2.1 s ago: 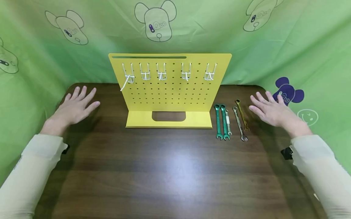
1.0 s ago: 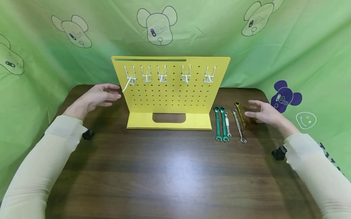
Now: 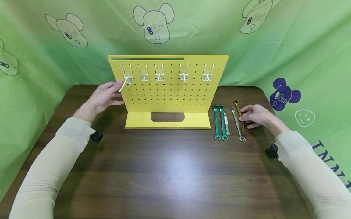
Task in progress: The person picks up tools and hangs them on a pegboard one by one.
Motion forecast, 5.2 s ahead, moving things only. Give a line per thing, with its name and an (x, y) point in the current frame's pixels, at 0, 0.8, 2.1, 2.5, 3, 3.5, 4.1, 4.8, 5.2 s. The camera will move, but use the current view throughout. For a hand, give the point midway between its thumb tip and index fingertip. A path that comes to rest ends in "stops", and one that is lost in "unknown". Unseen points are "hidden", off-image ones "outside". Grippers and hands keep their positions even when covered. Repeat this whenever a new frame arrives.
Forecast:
gold wrench: (240, 115) (243, 116) (238, 115) (231, 114) (227, 103) (223, 97) (221, 97) (211, 97) (207, 95)
right hand: (249, 115) (250, 116) (247, 117) (240, 117) (238, 107) (234, 102) (231, 102) (220, 102) (215, 99)

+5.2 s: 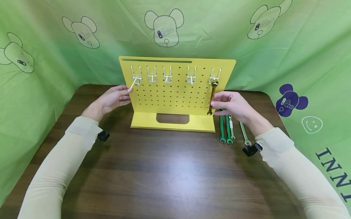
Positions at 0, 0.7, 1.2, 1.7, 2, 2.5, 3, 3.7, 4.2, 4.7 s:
right hand: (220, 102) (218, 97) (218, 97) (223, 98) (231, 101) (248, 111) (250, 119) (247, 122) (248, 125) (248, 127)

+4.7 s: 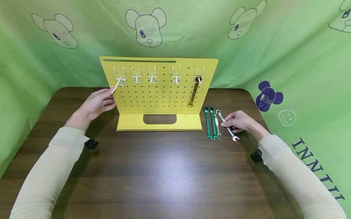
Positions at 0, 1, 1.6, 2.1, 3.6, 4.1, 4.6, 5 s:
long silver wrench: (227, 125) (227, 124) (220, 119) (204, 119) (179, 101) (175, 98) (175, 95) (176, 94)
right hand: (232, 123) (232, 121) (227, 116) (210, 116) (187, 99) (184, 97) (183, 94) (183, 92)

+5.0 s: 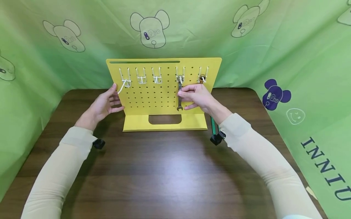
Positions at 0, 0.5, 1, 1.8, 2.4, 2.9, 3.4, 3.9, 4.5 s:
small silver wrench with white label: (223, 125) (223, 125) (223, 125) (223, 125) (222, 122) (224, 122) (226, 121) (224, 122) (207, 116)
right hand: (187, 92) (189, 93) (197, 101) (232, 114) (230, 116) (232, 117) (232, 117) (230, 118) (213, 114)

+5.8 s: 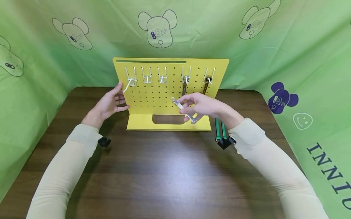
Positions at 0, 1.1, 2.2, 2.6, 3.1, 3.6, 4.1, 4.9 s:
small silver wrench with white label: (184, 111) (170, 98) (165, 94) (166, 93) (165, 92) (164, 90) stops
right hand: (187, 107) (175, 95) (175, 104) (175, 102) (174, 103) (172, 103) (175, 107) (219, 110)

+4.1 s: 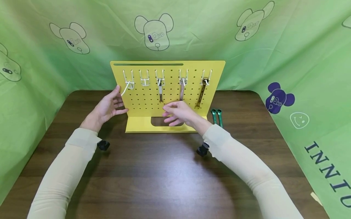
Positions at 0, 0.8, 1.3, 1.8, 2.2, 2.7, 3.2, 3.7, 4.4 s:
green wrench: (221, 122) (221, 122) (221, 122) (221, 122) (223, 127) (224, 127) (226, 126) (224, 124) (208, 125)
right hand: (173, 108) (217, 111) (232, 118) (229, 121) (230, 122) (230, 122) (232, 121) (231, 119) (216, 118)

